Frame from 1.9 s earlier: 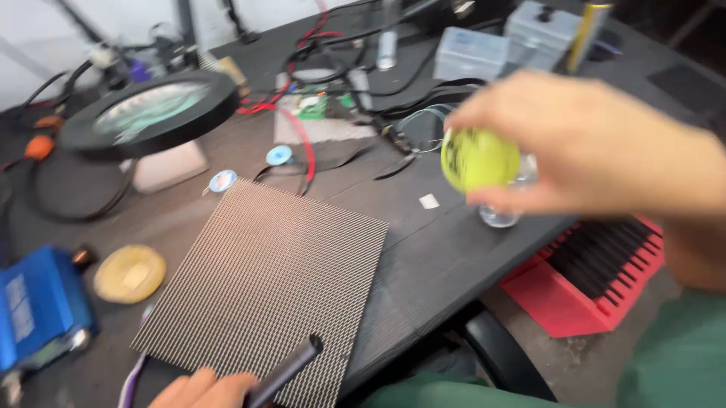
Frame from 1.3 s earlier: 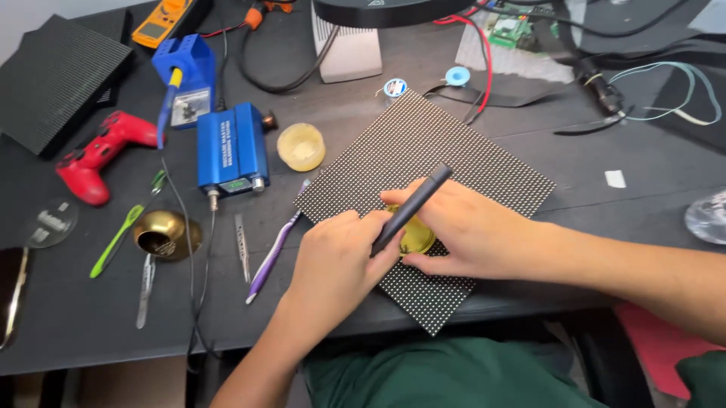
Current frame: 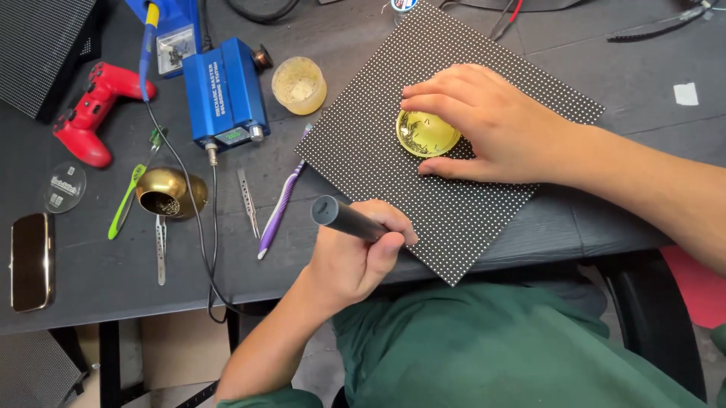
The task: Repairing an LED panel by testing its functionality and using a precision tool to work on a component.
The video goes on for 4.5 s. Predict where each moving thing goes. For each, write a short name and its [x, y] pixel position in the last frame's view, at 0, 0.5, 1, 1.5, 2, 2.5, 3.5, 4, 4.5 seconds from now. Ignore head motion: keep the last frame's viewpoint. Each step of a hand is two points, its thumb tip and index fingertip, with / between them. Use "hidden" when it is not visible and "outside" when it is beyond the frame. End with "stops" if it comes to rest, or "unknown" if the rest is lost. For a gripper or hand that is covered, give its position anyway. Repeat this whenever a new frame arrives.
black pen-shaped UV flashlight: [361, 226] [371, 224] [390, 237] [391, 236] [391, 238] [391, 244] [389, 253] [385, 256] [335, 259]
left hand: [396, 238]/[407, 235] [405, 236]/[414, 239] [421, 244]/[418, 242] [423, 244]/[416, 240] [423, 248]/[414, 239] [424, 250]/[412, 241] [433, 248]/[416, 250] [430, 252]/[413, 251] [376, 263]/[383, 250]
right hand: [423, 176]/[405, 108] [423, 175]/[406, 112] [424, 175]/[407, 111] [424, 182]/[413, 143] [424, 267]/[421, 237] [416, 262]/[407, 238] [413, 243]/[423, 236] [411, 243]/[423, 238] [398, 250]/[410, 243]

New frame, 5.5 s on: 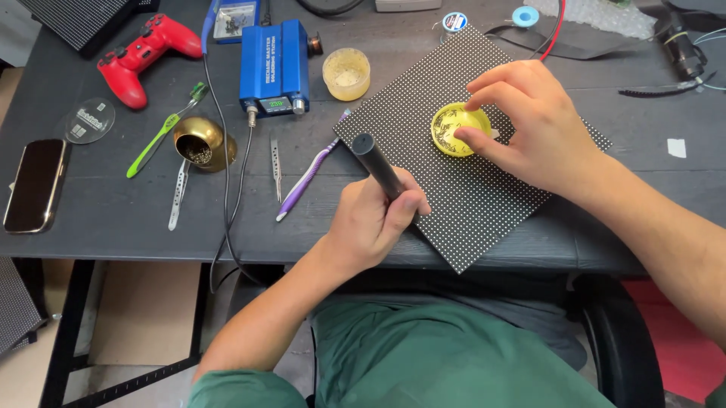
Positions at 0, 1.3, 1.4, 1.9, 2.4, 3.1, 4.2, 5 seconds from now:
black pen-shaped UV flashlight: [386, 178] [397, 168] [401, 170] [412, 180] [418, 174] [415, 183] [411, 179] [377, 152]
left hand: [414, 193]/[420, 203] [419, 190]/[412, 186] [422, 193]/[412, 184] [426, 193]/[418, 171] [426, 186]/[413, 164] [423, 188]/[412, 191] [421, 186]/[406, 193] [398, 166]/[393, 169]
right hand: [458, 133]/[473, 106] [434, 169]/[441, 125] [429, 183]/[434, 154] [414, 235]/[418, 211] [418, 218]/[423, 202] [421, 222]/[419, 202] [416, 220]/[424, 203] [460, 121]/[473, 125]

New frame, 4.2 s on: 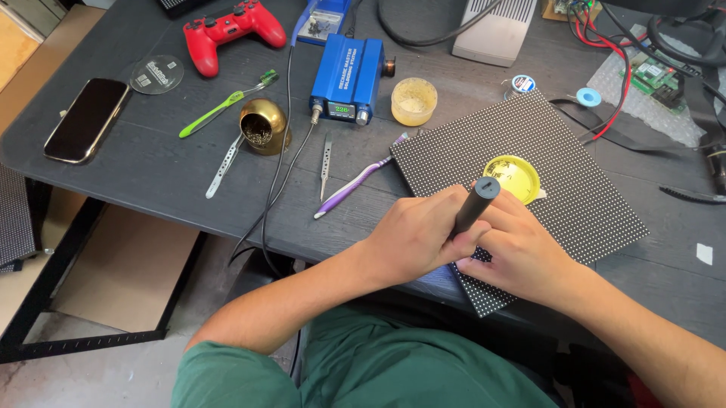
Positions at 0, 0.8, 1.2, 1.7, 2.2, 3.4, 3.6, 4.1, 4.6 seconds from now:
black pen-shaped UV flashlight: [470, 212] [442, 179] [435, 170] [437, 170] [452, 180] [452, 180] [452, 181] [449, 183] [449, 187]
left hand: [479, 221]/[460, 224] [461, 197]/[450, 198] [456, 189]/[442, 195] [458, 192]/[445, 195] [466, 200]/[448, 192] [472, 196]/[445, 202] stops
right hand: [449, 252]/[461, 238] [519, 172]/[530, 180] [519, 176]/[532, 176] [510, 177]/[528, 159] [464, 223]/[473, 207] [442, 227]/[456, 226] stops

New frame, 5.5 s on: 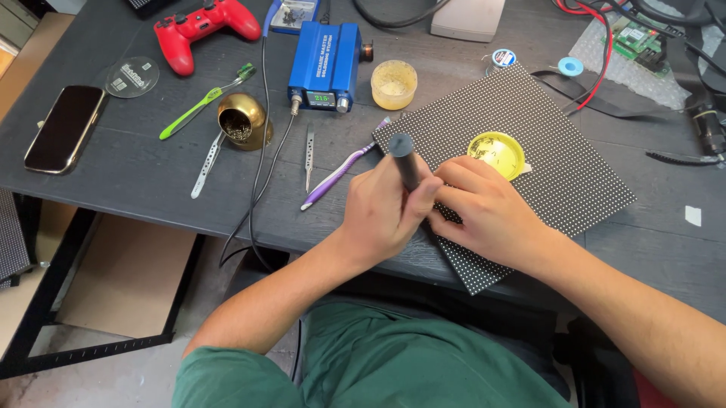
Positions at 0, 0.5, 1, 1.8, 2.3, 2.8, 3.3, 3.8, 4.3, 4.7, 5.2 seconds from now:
black pen-shaped UV flashlight: [410, 173] [392, 155] [439, 146] [438, 148] [437, 149] [442, 147] [441, 148] [439, 153] [427, 149] [405, 146] [378, 143]
left hand: [437, 181]/[427, 182] [424, 163]/[426, 158] [456, 174]/[448, 117] [455, 174]/[450, 122] [455, 172]/[452, 122] [457, 173]/[457, 131] [458, 175]/[454, 154] [462, 169]/[458, 156] [452, 167]/[446, 154] [429, 165]/[427, 152] [399, 167]/[404, 149]
right hand: [425, 205]/[439, 203] [492, 144]/[506, 153] [506, 144]/[517, 140] [505, 141]/[515, 135] [501, 146]/[507, 138] [478, 165]/[486, 162] [455, 202]/[454, 182] [463, 212]/[457, 193] stops

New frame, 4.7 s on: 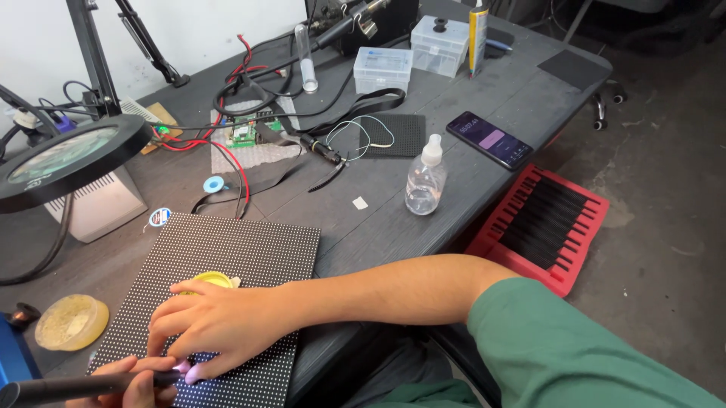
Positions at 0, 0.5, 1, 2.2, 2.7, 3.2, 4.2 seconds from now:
black pen-shaped UV flashlight: [93, 385] [92, 387] [89, 388] hidden outside outside outside
right hand: [190, 382]/[176, 367] [190, 385]/[177, 369] [188, 384]/[170, 369] [174, 304]/[181, 293] [180, 276]/[194, 272] [163, 268]/[180, 261] [237, 254]/[257, 251]

